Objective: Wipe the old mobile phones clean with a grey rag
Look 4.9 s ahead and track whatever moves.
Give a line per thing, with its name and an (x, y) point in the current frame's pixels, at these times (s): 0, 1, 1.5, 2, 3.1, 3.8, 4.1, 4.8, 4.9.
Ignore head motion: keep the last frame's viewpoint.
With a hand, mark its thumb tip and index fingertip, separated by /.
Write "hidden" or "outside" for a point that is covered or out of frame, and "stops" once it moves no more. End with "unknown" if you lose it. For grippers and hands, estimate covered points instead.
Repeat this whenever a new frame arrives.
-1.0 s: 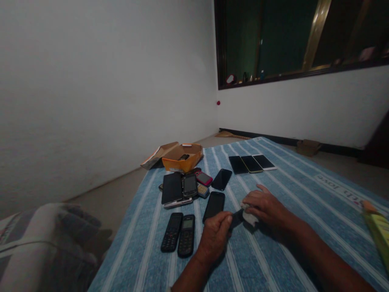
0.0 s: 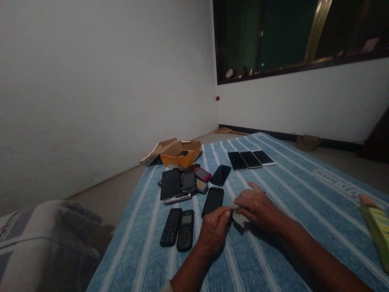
grey rag: (239, 217) (238, 222) (257, 204) (271, 192) (266, 199) (267, 198) (263, 196) (256, 195) (254, 196)
right hand: (238, 210)/(237, 211) (237, 212)/(233, 211) (255, 198)/(251, 199) (267, 186)/(262, 183) (262, 192)/(258, 190) (263, 192)/(260, 191) (260, 191)/(255, 189) (259, 192)/(254, 188) (257, 193)/(252, 191)

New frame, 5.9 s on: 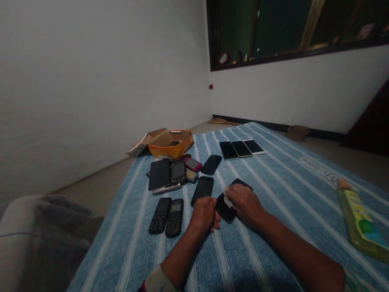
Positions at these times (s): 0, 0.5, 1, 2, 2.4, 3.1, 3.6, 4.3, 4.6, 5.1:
grey rag: (227, 198) (227, 199) (235, 191) (218, 203) (230, 196) (222, 203) (244, 191) (220, 204) stops
left hand: (220, 197)/(218, 209) (218, 204)/(221, 206) (218, 206)/(219, 201) (224, 223)/(220, 205) (227, 224)/(220, 206) (226, 222)/(218, 203) (227, 223)/(217, 203) (224, 220)/(218, 202) stops
right hand: (231, 198)/(225, 197) (230, 200)/(223, 198) (238, 190)/(231, 188) (221, 211)/(218, 208) (232, 195)/(227, 191) (226, 210)/(221, 206) (248, 194)/(243, 193) (228, 215)/(219, 211) (228, 218)/(220, 215) (228, 220)/(221, 218)

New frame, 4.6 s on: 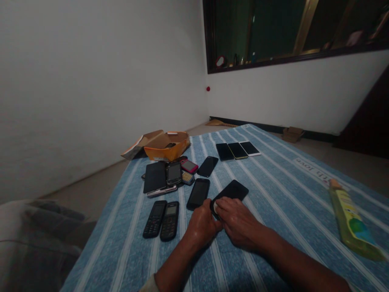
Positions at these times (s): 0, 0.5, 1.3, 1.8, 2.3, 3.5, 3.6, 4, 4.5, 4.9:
large black smartphone: (230, 195) (229, 196) (230, 196) (231, 194) (232, 196) (239, 191) stops
grey rag: (216, 207) (216, 209) (214, 209) (214, 206) (213, 208) (212, 205) (213, 205) (217, 204) (225, 208) (224, 206)
left hand: (219, 223)/(215, 206) (220, 223)/(216, 208) (219, 222)/(215, 204) (221, 223)/(218, 209) (220, 223)/(220, 206) (222, 214)/(225, 202) (222, 213)/(224, 203) (223, 208)/(223, 203) (220, 210)/(220, 211) (221, 208)/(219, 204)
right hand: (224, 221)/(215, 217) (224, 223)/(217, 221) (220, 218)/(214, 219) (217, 213)/(213, 213) (218, 219)/(210, 214) (220, 213)/(209, 213) (221, 213)/(209, 211) (224, 207)/(214, 207) (221, 215)/(220, 209) (223, 216)/(218, 198)

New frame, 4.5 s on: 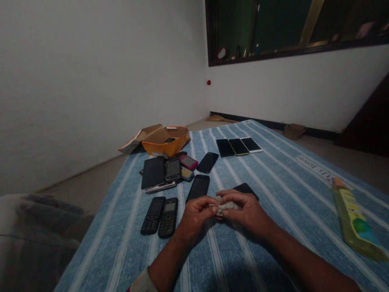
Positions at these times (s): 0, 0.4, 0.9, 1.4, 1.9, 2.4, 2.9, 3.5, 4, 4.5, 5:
large black smartphone: (241, 191) (241, 191) (241, 191) (241, 191) (241, 191) (241, 191) (241, 191) (241, 191) (241, 191) (238, 193) (233, 202)
grey rag: (225, 207) (224, 204) (227, 206) (228, 202) (224, 205) (223, 204) (226, 202) (229, 204) (228, 206) (227, 208) (236, 192)
left hand: (220, 208)/(219, 209) (221, 207)/(219, 201) (220, 203)/(219, 202) (224, 207)/(226, 199) (214, 196)/(214, 205) (214, 195)/(212, 201) (218, 203)/(212, 200) (227, 213)/(222, 201) (225, 211)/(225, 206) (219, 208)/(221, 207) (220, 211)/(220, 204)
right hand: (221, 214)/(220, 207) (223, 215)/(218, 196) (222, 214)/(222, 205) (224, 206)/(222, 200) (223, 218)/(219, 203) (225, 217)/(220, 188) (227, 211)/(224, 194) (229, 209)/(226, 193) (226, 213)/(221, 199) (224, 217)/(218, 205) (243, 196)/(231, 192)

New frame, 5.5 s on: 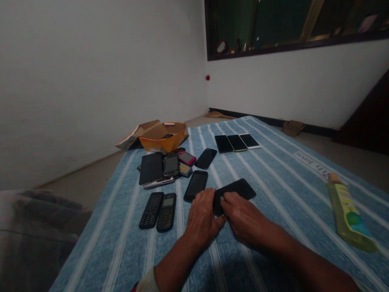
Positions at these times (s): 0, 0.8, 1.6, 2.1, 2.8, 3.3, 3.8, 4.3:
large black smartphone: (233, 193) (229, 195) (235, 192) (229, 197) (230, 196) (233, 194) (226, 198) (223, 201)
grey rag: (222, 199) hidden hidden hidden (239, 178) (214, 190) (213, 202) hidden
left hand: (221, 213)/(218, 194) (220, 215)/(220, 195) (218, 211)/(212, 184) (217, 214)/(213, 185) (218, 214)/(213, 187) (218, 215)/(211, 184) stops
right hand: (232, 214)/(221, 213) (236, 187)/(231, 192) (212, 199)/(208, 198) (225, 189)/(222, 192) (248, 186)/(239, 187) (220, 197)/(215, 199) (215, 211)/(213, 214) (212, 211)/(206, 214)

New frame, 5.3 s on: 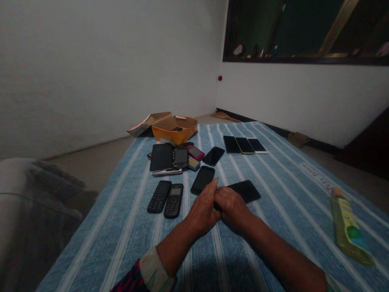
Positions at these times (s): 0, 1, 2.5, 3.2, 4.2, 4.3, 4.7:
grey rag: hidden (217, 203) (232, 199) (237, 200) (242, 197) (248, 194) (235, 200)
left hand: (219, 211)/(218, 178) (218, 209)/(220, 180) (223, 218)/(221, 185) (223, 218)/(223, 186) (221, 213)/(223, 188) stops
right hand: (216, 203)/(210, 205) (219, 211)/(215, 218) (237, 206)/(232, 210) (242, 208)/(232, 208) (250, 206)/(238, 206) (256, 202)/(245, 201) (246, 209)/(233, 208)

